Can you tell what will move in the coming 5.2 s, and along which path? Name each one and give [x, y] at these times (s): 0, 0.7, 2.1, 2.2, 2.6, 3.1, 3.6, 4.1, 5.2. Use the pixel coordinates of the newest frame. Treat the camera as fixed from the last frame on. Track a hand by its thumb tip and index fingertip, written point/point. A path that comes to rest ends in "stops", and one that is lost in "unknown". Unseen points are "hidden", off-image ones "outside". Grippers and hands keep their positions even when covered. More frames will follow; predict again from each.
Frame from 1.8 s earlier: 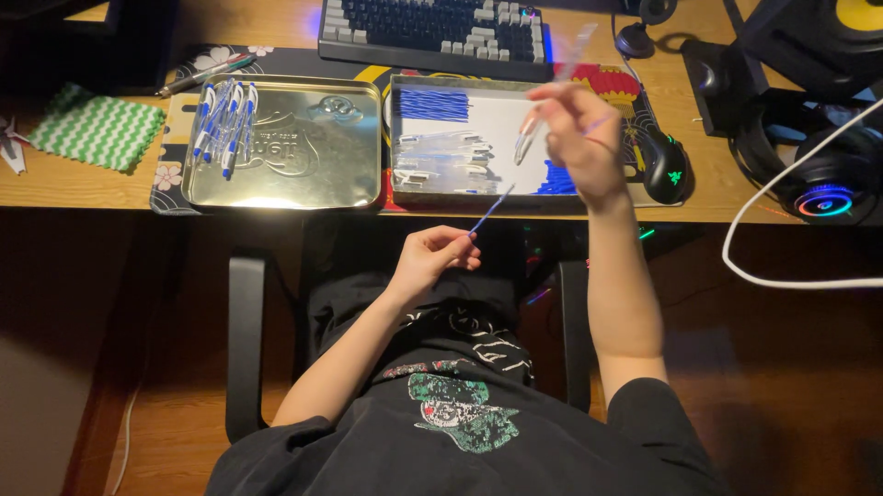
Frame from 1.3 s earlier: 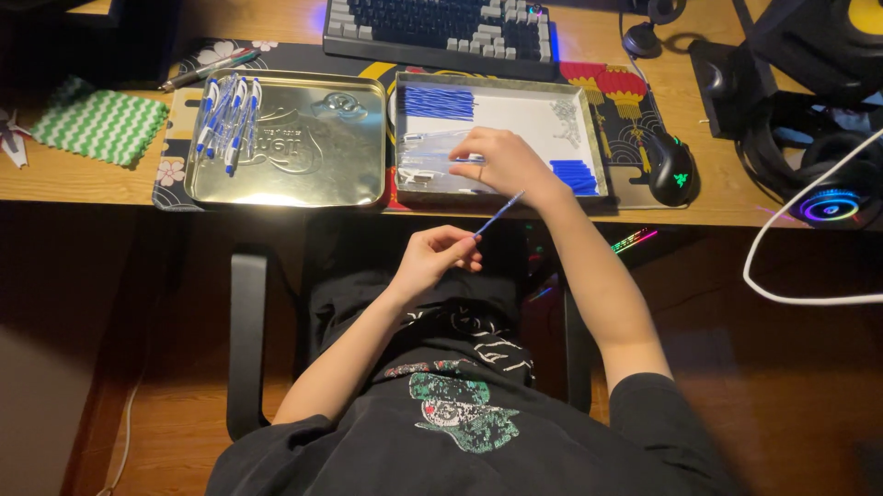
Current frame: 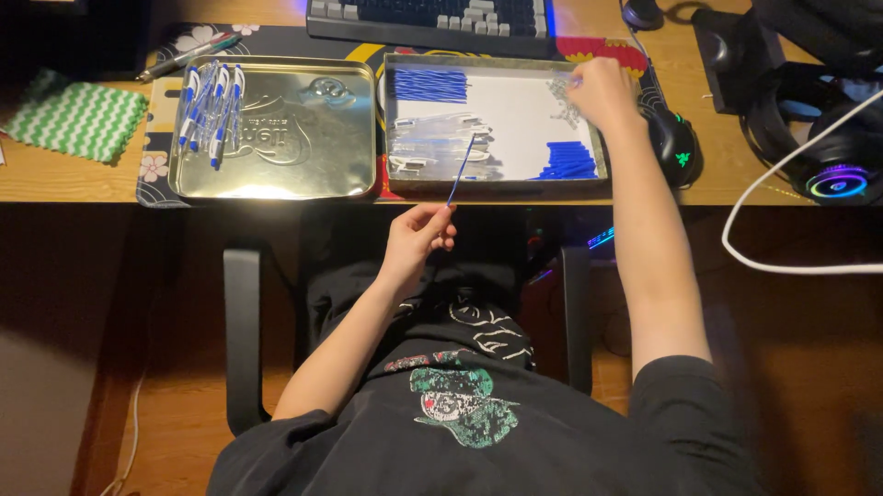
blue ink refill: [461, 171] [434, 188] [413, 77] [412, 78] hidden hidden hidden hidden hidden
thin blue refill rod: hidden hidden hidden hidden hidden hidden [598, 183] [519, 191] [487, 225]
clear pen with white clip: hidden hidden hidden hidden hidden [229, 107] [254, 107] [471, 216] [442, 211]
left hand: [449, 211]/[454, 212] [440, 209]/[450, 207] [457, 222]/[469, 221] [456, 220]/[468, 220] [385, 170]/[401, 169] [286, 146]/[257, 129] [250, 130]/[239, 109] [443, 241]/[459, 213] [430, 194]/[430, 179]
right hand: [571, 90]/[568, 86] [439, 202]/[434, 197] [429, 83]/[426, 79] [428, 82]/[423, 85] [439, 89]/[443, 103] [551, 95]/[525, 116] [595, 169]/[562, 162] [500, 196]/[478, 189] [462, 214]/[448, 206]

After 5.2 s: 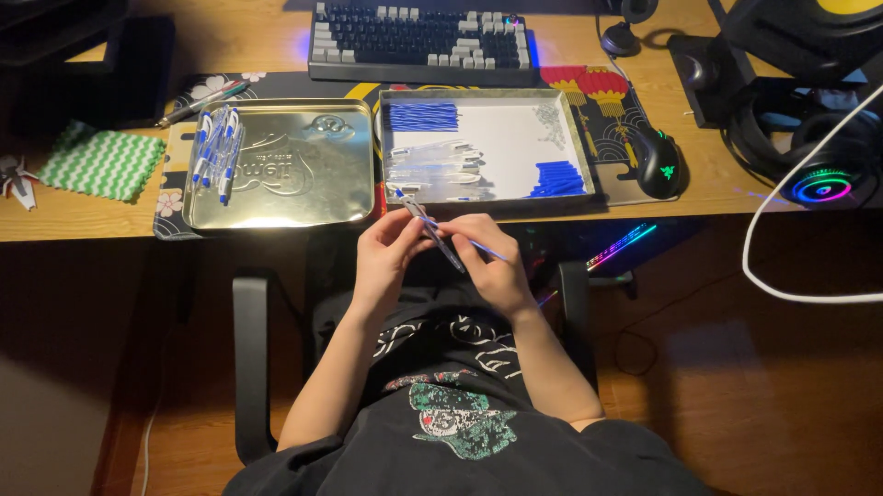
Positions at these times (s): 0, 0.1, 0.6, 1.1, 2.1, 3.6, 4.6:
thin blue refill rod: [476, 244] [476, 249] [467, 252] [486, 229] [510, 242] [576, 192] [510, 263]
clear pen with white clip: [435, 234] [434, 236] [431, 233] [440, 240] [455, 242] [470, 253] [465, 248]
blue pen plunger: hidden hidden hidden [422, 217] [461, 236] [562, 187] hidden
left hand: [424, 219]/[424, 205] [422, 220]/[422, 206] [420, 219]/[418, 208] [438, 236]/[437, 228] [462, 250]/[449, 244] [472, 266]/[472, 251] [445, 236]/[440, 218]
right hand: [453, 235]/[438, 228] [450, 237]/[435, 229] [444, 237]/[431, 228] [469, 228]/[451, 227] [464, 230]/[460, 222] [565, 192]/[561, 188] [488, 276]/[483, 255]

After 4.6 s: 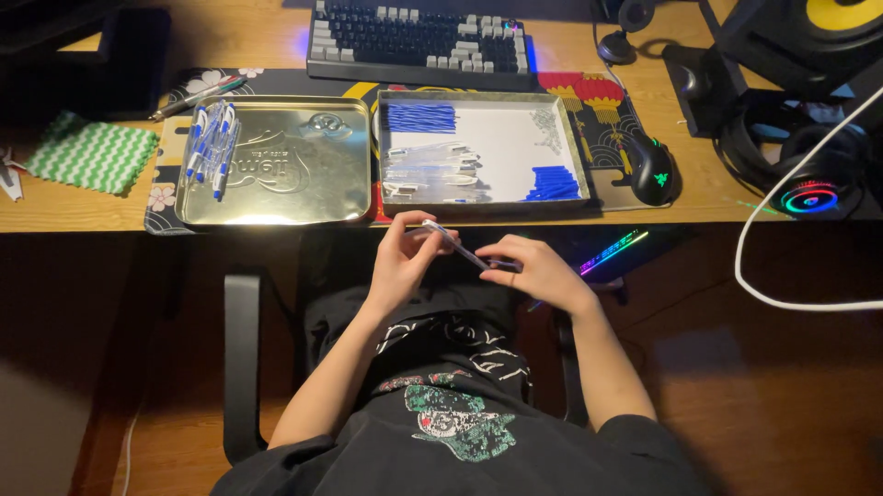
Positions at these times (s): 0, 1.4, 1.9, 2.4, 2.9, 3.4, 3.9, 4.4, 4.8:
thin blue refill rod: [504, 263] [647, 178] [505, 132] [433, 139] [468, 141] [530, 81] [544, 107] [538, 90] [427, 214]
clear pen with white clip: [459, 248] [575, 149] [462, 125] [426, 152] stops
blue ink refill: hidden [483, 232] [493, 245] [488, 235] [423, 187] [445, 192] [449, 194] [446, 194] [403, 213]
left hand: [440, 236]/[434, 217] [463, 257]/[472, 251] [468, 264]/[476, 264] [463, 260]/[471, 254] [423, 226]/[431, 220] [436, 231]/[443, 231] [438, 235]/[448, 234] [437, 233]/[446, 234] [423, 226]/[431, 229]
right hand: [482, 276]/[477, 255] [573, 161]/[573, 130] [470, 144]/[468, 117] [436, 156]/[434, 154] [438, 165]/[423, 157] [521, 103]/[521, 105] [549, 115]/[552, 114] [551, 95]/[543, 107] [406, 214]/[397, 212]

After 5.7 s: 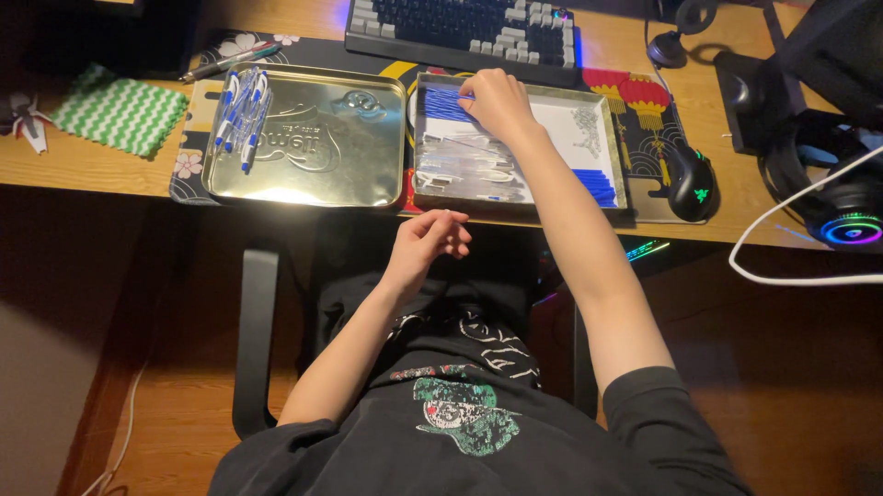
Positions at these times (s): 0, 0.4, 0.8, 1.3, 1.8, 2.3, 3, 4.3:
thin blue refill rod: [492, 112] [500, 80] [501, 83] [532, 100] [689, 216] [638, 215] [560, 260] [525, 255]
clear pen with white clip: [254, 124] [254, 124] [254, 124] [254, 124] [248, 116] [290, 119] [478, 231] [466, 239]
blue pen plunger: hidden hidden hidden hidden hidden hidden [427, 232] [447, 235]
left hand: [450, 215]/[467, 221] [454, 215]/[472, 223] [455, 216]/[472, 225] [385, 180]/[409, 171] [280, 150]/[258, 143] [287, 145]/[278, 121] [468, 232]/[451, 195] [475, 242]/[474, 235]
right hand: [460, 102]/[462, 95] [514, 102]/[511, 119] [509, 101]/[500, 111] [527, 116]/[523, 125] [681, 215]/[650, 200] [637, 204]/[600, 194] [527, 244]/[507, 236] [498, 246]/[480, 239]

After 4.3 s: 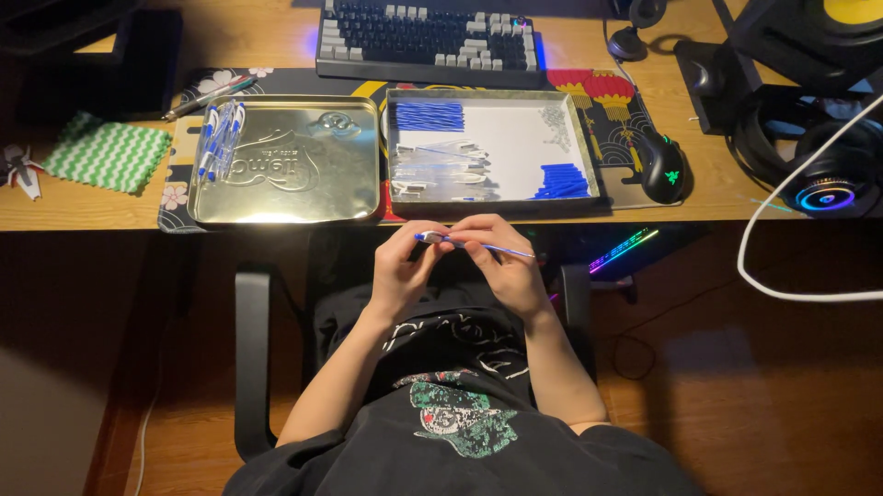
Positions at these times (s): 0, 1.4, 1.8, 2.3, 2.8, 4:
thin blue refill rod: [494, 248] [599, 169] [585, 179] [590, 171] [504, 261] [621, 112]
clear pen with white clip: [436, 238] [467, 259] [469, 260] [465, 255] [470, 248] [554, 109]
blue pen plunger: [419, 237] [569, 172] [567, 179] [568, 175] hidden hidden
left hand: [449, 242]/[447, 235] [472, 270]/[474, 260] [474, 271]/[475, 262] [471, 263]/[473, 252] [453, 239]/[454, 211] [468, 252]/[475, 249]
right hand: [466, 242]/[450, 237] [568, 172]/[570, 168] [567, 187]/[568, 182] [575, 182]/[575, 178] [490, 273]/[480, 258] [561, 121]/[539, 101]

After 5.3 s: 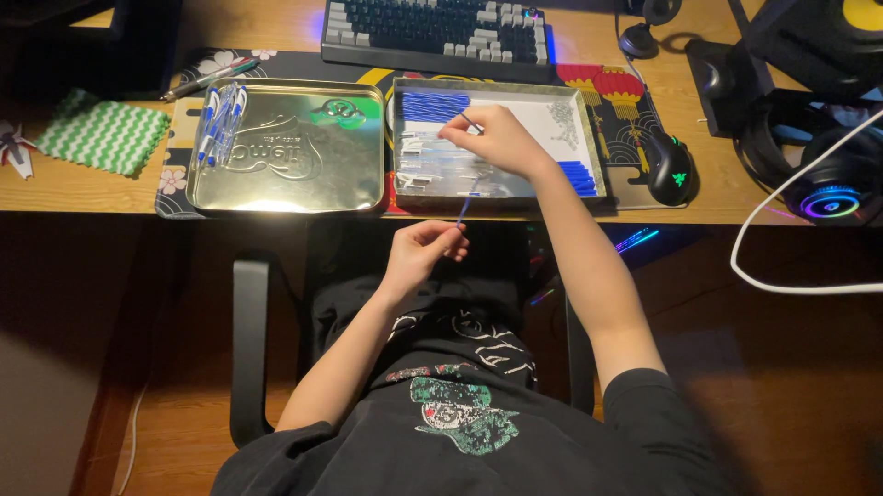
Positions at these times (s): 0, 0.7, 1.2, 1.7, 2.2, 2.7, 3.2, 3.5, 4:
thin blue refill rod: [472, 123] [533, 98] [567, 85] [515, 124] [441, 179] [438, 136] [435, 101] [434, 84] [503, 101]
blue ink refill: [465, 205] [453, 185] [465, 187] [450, 179] [420, 191] [429, 98] hidden hidden hidden
clear pen with white clip: hidden hidden hidden hidden hidden hidden hidden [221, 126] [242, 125]
left hand: [459, 231]/[464, 226] [448, 222]/[453, 224] [456, 226]/[462, 230] [446, 219]/[455, 222] [430, 212]/[438, 208] [415, 200]/[431, 201] [384, 178]/[399, 173] [289, 136]/[295, 133] [224, 140]/[230, 142]
right hand: [445, 135]/[441, 131] [504, 98]/[499, 99] [575, 103]/[580, 115] [536, 85]/[531, 87] [427, 199]/[422, 196] [455, 94]/[461, 103] [441, 91]/[444, 98] [447, 90]/[447, 96] [488, 114]/[482, 119]

